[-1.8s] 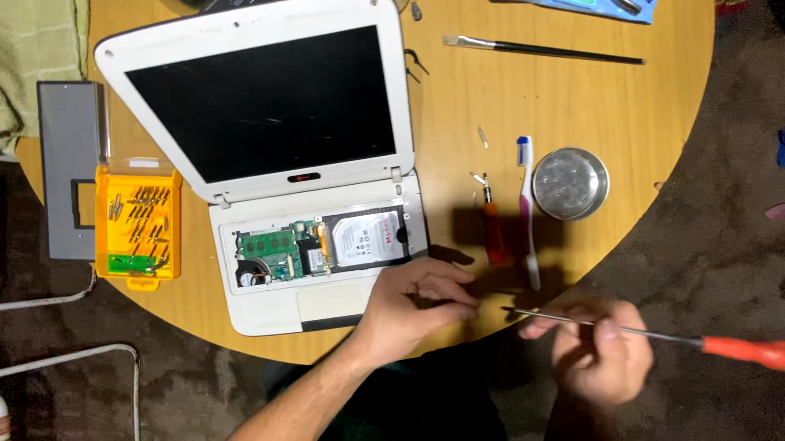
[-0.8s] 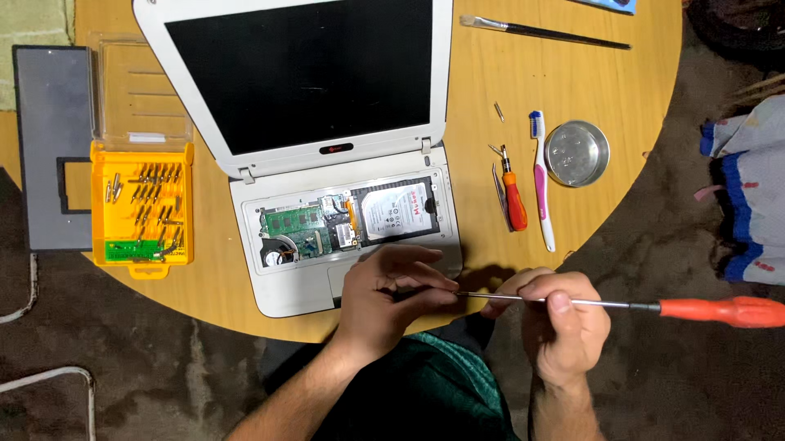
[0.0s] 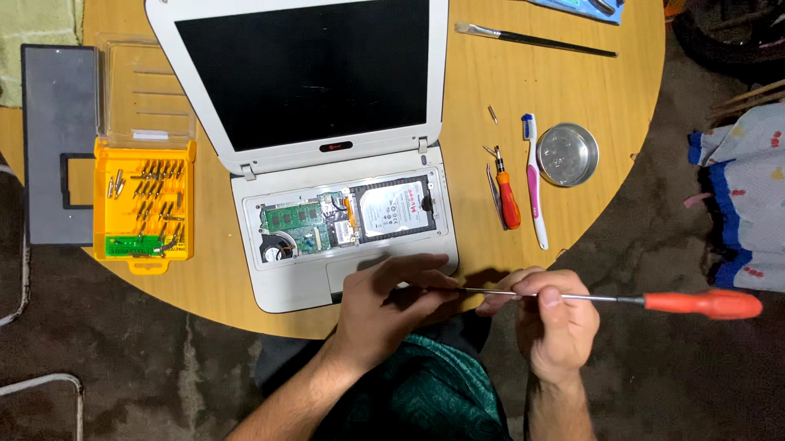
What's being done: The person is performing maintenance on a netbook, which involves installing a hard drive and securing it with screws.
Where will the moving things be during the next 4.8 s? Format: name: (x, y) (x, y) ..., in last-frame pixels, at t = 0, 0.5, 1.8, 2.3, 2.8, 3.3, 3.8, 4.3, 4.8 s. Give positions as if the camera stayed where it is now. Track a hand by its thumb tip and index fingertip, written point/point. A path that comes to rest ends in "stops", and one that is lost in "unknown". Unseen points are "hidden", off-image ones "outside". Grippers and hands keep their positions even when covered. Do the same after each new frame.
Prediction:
long screwdriver with red-orange handle: (646, 301) (629, 295) (557, 190) (534, 181) (502, 149) (494, 153) (481, 132) stops
left hand: (449, 292)/(444, 262) (456, 299)/(445, 251) (417, 239)/(417, 223) (416, 241)/(418, 225) (431, 199)/(426, 165) (482, 165)/(481, 164) (462, 165)/(473, 153) stops
right hand: (546, 293)/(522, 291) (527, 287)/(509, 289) (481, 178)/(468, 182) (454, 178)/(454, 180) (434, 168)/(459, 179) (452, 175)/(470, 177) (443, 169)/(457, 172) (446, 179)/(460, 172) (441, 179)/(458, 173)

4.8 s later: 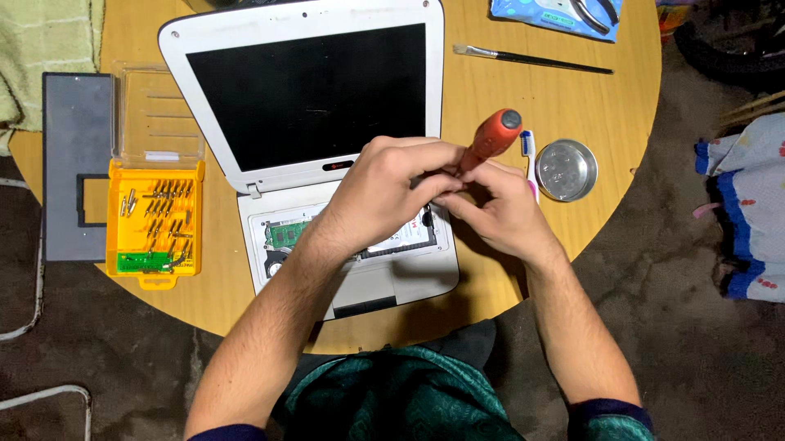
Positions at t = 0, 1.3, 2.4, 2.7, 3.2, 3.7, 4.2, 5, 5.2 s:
long screwdriver with red-orange handle: (478, 152) (721, 195) (751, 193) (755, 196) (760, 202) (769, 208) (771, 218) (779, 233) outside
left hand: (459, 180)/(471, 171) (533, 213)/(533, 212) (556, 166)/(555, 166) (546, 163)/(545, 169) (566, 163)/(562, 159) (580, 167)/(572, 180) (573, 180)/(571, 196) (572, 172)/(565, 170) (555, 184)/(551, 180)
right hand: (440, 197)/(457, 191) (574, 194)/(594, 199) (632, 183)/(644, 187) (632, 185)/(646, 189) (635, 195)/(649, 197) (634, 198)/(650, 201) (626, 208)/(641, 210) (642, 217)/(659, 217) (635, 213)/(706, 200)

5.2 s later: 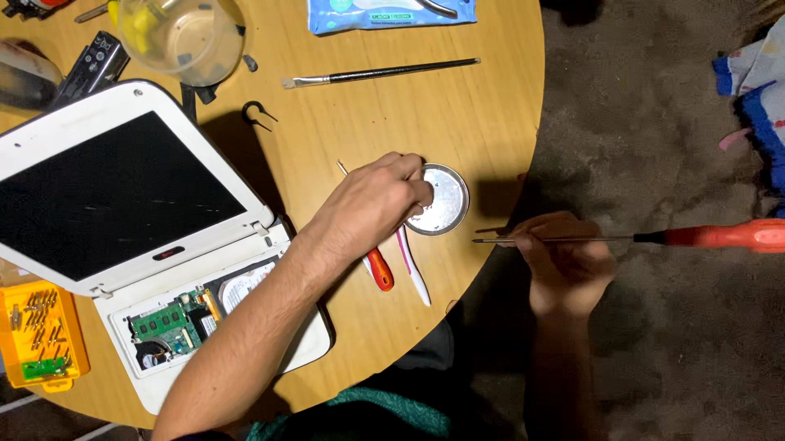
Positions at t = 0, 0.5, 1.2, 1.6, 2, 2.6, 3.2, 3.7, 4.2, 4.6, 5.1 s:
long screwdriver with red-orange handle: (665, 236) (667, 234) (669, 233) (667, 233) (665, 235) (664, 237) (629, 261) (489, 339) (371, 364) (380, 370) (393, 303)
tiny metal screw: hidden hidden hidden hidden hidden hidden hidden (334, 341) (252, 371) (238, 382) (252, 323)
left hand: (420, 212)/(416, 208) (417, 213)/(418, 208) (447, 218)/(434, 212) (449, 180)/(442, 175) (429, 188)/(423, 182) (439, 182)/(431, 184) (383, 293)/(378, 283) (329, 346)/(298, 335) (251, 378)/(221, 369) (244, 385)/(210, 384) (254, 355)/(217, 303)
right hand: (507, 236)/(557, 226) (518, 231)/(536, 233) (516, 229)/(535, 235) (512, 231)/(531, 234) (516, 230)/(533, 233) (513, 236)/(531, 234) (491, 260)/(524, 263) (360, 350)/(377, 345) (269, 372)/(271, 381) (280, 377)/(286, 376) (285, 288)/(299, 301)

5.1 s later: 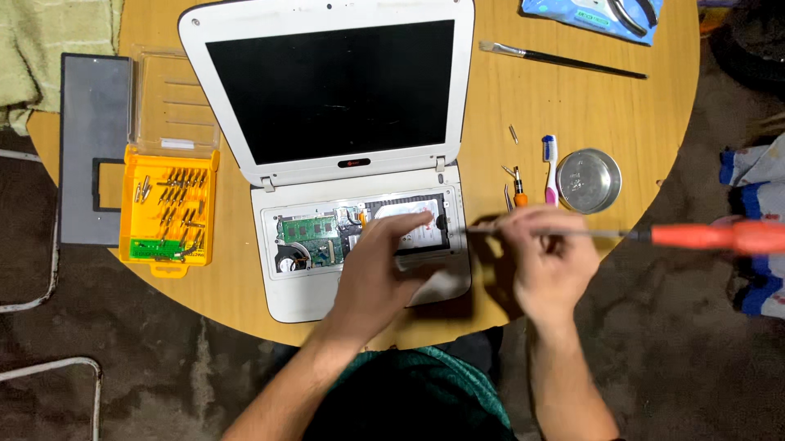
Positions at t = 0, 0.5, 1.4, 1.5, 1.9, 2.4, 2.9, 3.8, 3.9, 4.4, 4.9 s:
long screwdriver with red-orange handle: (653, 234) (594, 185) (578, 191) (576, 191) (572, 194) (570, 196) (569, 197) (541, 198) (534, 191) (531, 164) (530, 188)
tiny metal screw: (444, 242) (447, 203) (445, 204) (445, 203) (445, 203) (446, 201) hidden hidden hidden hidden hidden
left hand: (438, 272)/(424, 215) (429, 248)/(436, 223) (402, 236)/(420, 238) (399, 236)/(420, 238) (400, 236)/(426, 233) (412, 231)/(443, 195) (423, 231)/(445, 210) (406, 206)/(429, 193) (414, 199)/(434, 190) (506, 192)/(499, 177) (493, 199)/(509, 193)
right hand: (499, 214)/(514, 227) (478, 191)/(490, 193) (472, 194)/(482, 196) (472, 194)/(482, 196) (469, 195)/(478, 197) (469, 195)/(478, 197) (466, 196)/(475, 198) (451, 198)/(460, 198) (449, 197)/(460, 199) (469, 193)/(481, 204) (469, 210)/(468, 212)

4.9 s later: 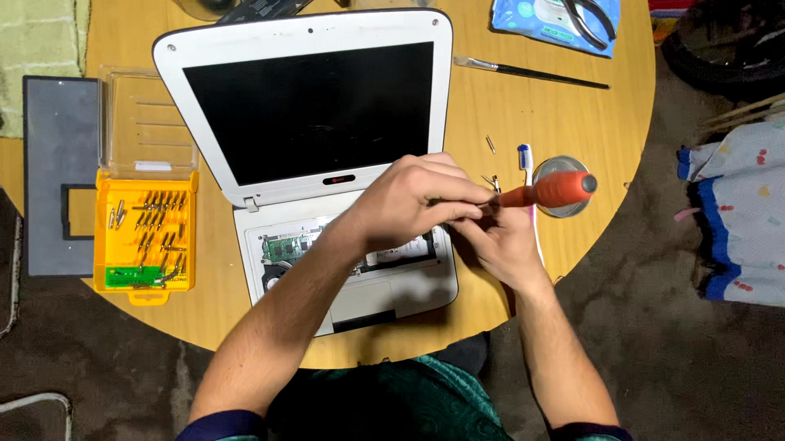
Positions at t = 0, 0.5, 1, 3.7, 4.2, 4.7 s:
long screwdriver with red-orange handle: (513, 197) (491, 193) (493, 206) hidden hidden hidden
left hand: (480, 210)/(495, 204) (456, 211)/(473, 203) (461, 217)/(481, 211) (430, 148)/(446, 145) (429, 149)/(440, 152) (556, 277)/(552, 278)
right hand: (454, 219)/(454, 222) (441, 218)/(450, 223) (435, 221)/(442, 227) unknown

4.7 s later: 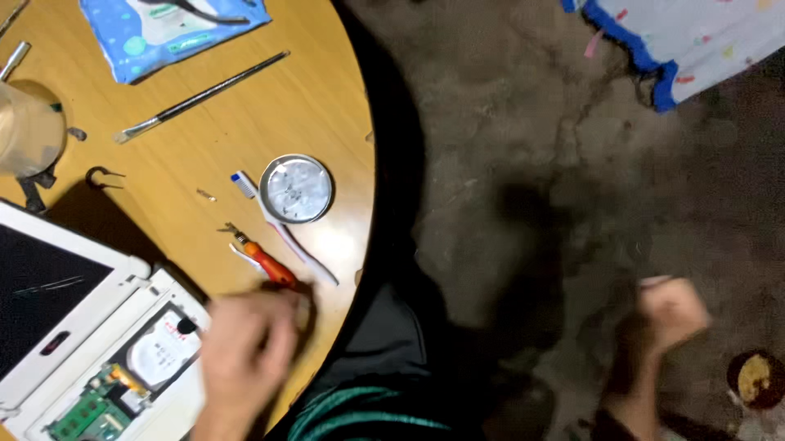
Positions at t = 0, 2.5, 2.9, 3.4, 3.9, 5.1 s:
long screwdriver with red-orange handle: hidden (505, 185) (439, 328) (441, 170) (416, 178) (378, 206)
left hand: (282, 307)/(288, 305) (362, 296)/(373, 278) (313, 352)/(322, 349) (315, 321)/(315, 307) (328, 361)/(335, 357) (307, 393)/(315, 387)
right hand: (661, 296)/(642, 294) (474, 212)/(482, 200) (348, 362)/(352, 349) (334, 192)/(327, 206) (318, 179)/(328, 186) (291, 191)/(290, 195)

